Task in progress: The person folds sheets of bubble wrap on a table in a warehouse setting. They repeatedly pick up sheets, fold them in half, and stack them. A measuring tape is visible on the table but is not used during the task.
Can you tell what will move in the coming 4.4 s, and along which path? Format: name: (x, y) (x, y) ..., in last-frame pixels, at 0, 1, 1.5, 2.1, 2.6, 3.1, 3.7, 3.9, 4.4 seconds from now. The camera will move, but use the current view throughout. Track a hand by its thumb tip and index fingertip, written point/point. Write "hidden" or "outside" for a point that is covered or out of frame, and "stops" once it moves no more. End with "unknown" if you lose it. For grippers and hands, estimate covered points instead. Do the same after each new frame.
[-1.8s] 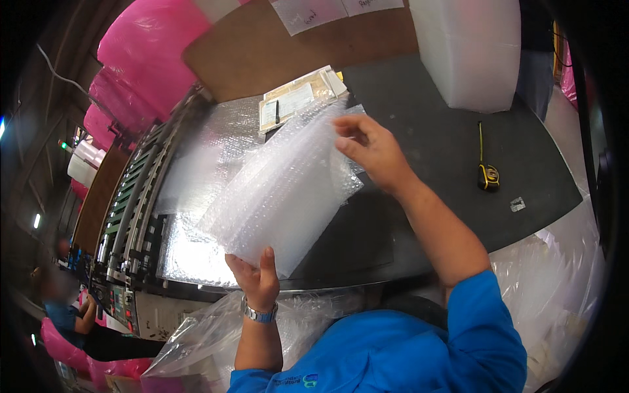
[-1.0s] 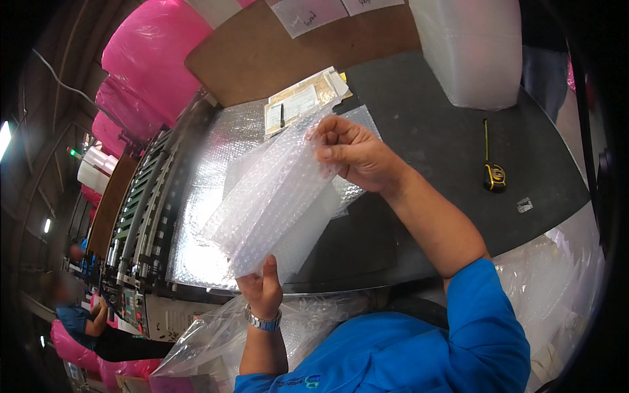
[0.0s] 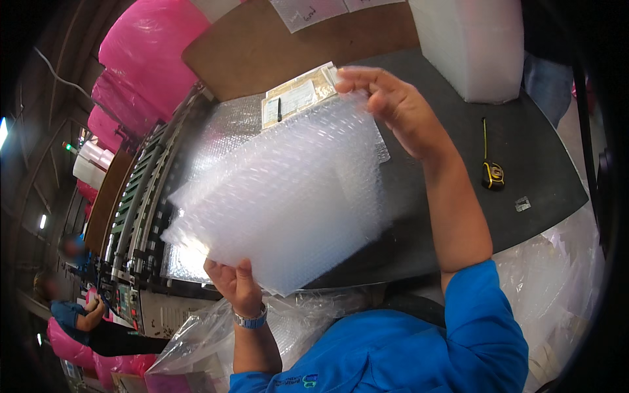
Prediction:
small bunch of bubble wrap sheets: (290, 192) (324, 95) (342, 93) (512, 195) (537, 305) hidden hidden hidden hidden
single bubble wrap pouch: hidden (183, 288) (254, 350) hidden hidden hidden hidden hidden hidden
large clear plastic bag: (221, 339) (221, 339) (221, 339) (221, 339) (274, 315) (250, 331) (245, 324) (246, 325) (256, 331)
left hand: (244, 261)/(217, 240) (188, 305)/(186, 301) (228, 363)/(223, 369) (294, 327)/(285, 319) (310, 306)/(308, 299) (345, 333)/(345, 331) (312, 347)/(320, 337) (319, 349)/(328, 332) (264, 185)/(245, 179)
right hand: (368, 107)/(341, 77) (373, 109)/(363, 114) (392, 112)/(384, 111) (578, 194)/(574, 182) unknown

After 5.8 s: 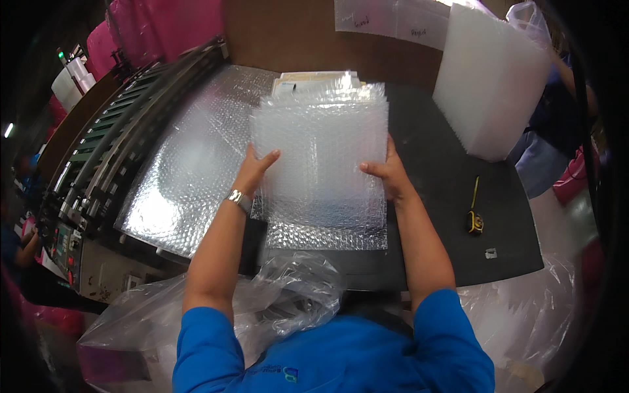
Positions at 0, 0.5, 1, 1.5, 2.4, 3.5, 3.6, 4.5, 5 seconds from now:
thick stack of bubble wrap sheets: (320, 162) (362, 157) (359, 160) (303, 171) (275, 246) (328, 178) (329, 174) (329, 152) (316, 152)
left hand: (280, 152)/(255, 138) (301, 205)/(279, 148) (302, 204)/(293, 170) (317, 223)/(230, 150) (302, 202)/(268, 163) (290, 216)/(268, 180) (289, 211)/(267, 178) (302, 210)/(289, 188) (272, 207)/(254, 178)
right hand: (364, 168)/(377, 130) (420, 196)/(434, 142) (422, 195)/(423, 151) (425, 181)/(429, 121) (389, 153)/(398, 81) (435, 174)/(403, 139) (414, 161)/(390, 144) (395, 171)/(398, 133) (399, 182)/(398, 131)

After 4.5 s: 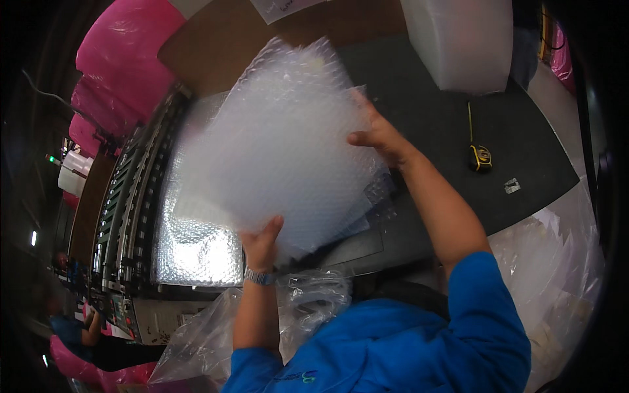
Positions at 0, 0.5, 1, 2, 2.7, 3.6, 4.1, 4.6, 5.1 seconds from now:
thick stack of bubble wrap sheets: (283, 152) (271, 158) (296, 170) (131, 213) (140, 215) (194, 202) (223, 218) (224, 182) (219, 203)
left hand: (278, 217)/(263, 200) (248, 226)/(233, 202) (285, 232)/(275, 220) (160, 265)/(140, 275) (163, 272)/(142, 281) (215, 262)/(199, 260) (246, 261)/(221, 253) (247, 221)/(222, 217) (234, 232)/(210, 233)
right hand: (348, 143)/(349, 98) (344, 158)/(334, 100) (353, 175)/(335, 126) (345, 191)/(333, 165) (348, 192)/(336, 168) (296, 138)/(286, 127) (254, 177)/(241, 170) (150, 45)/(141, 28) (190, 293)/(153, 253)

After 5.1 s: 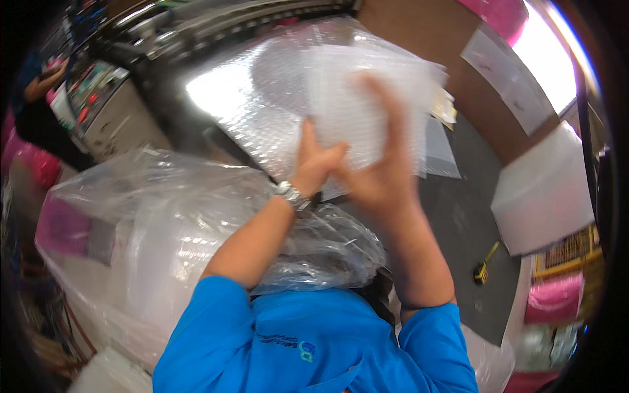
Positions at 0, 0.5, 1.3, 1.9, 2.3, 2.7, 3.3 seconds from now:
thick stack of bubble wrap sheets: (369, 113) (376, 175) (345, 25) (344, 27) (343, 30) (352, 28) (369, 30)
left hand: (349, 144)/(319, 115) (349, 169)/(343, 155) (299, 42)/(320, 42) (298, 44)/(317, 44) (296, 48)/(314, 49) (309, 56)/(324, 51) (326, 60)/(344, 61)
right hand: (316, 153)/(368, 81) (418, 169)/(427, 148) (421, 186)/(431, 171) stops

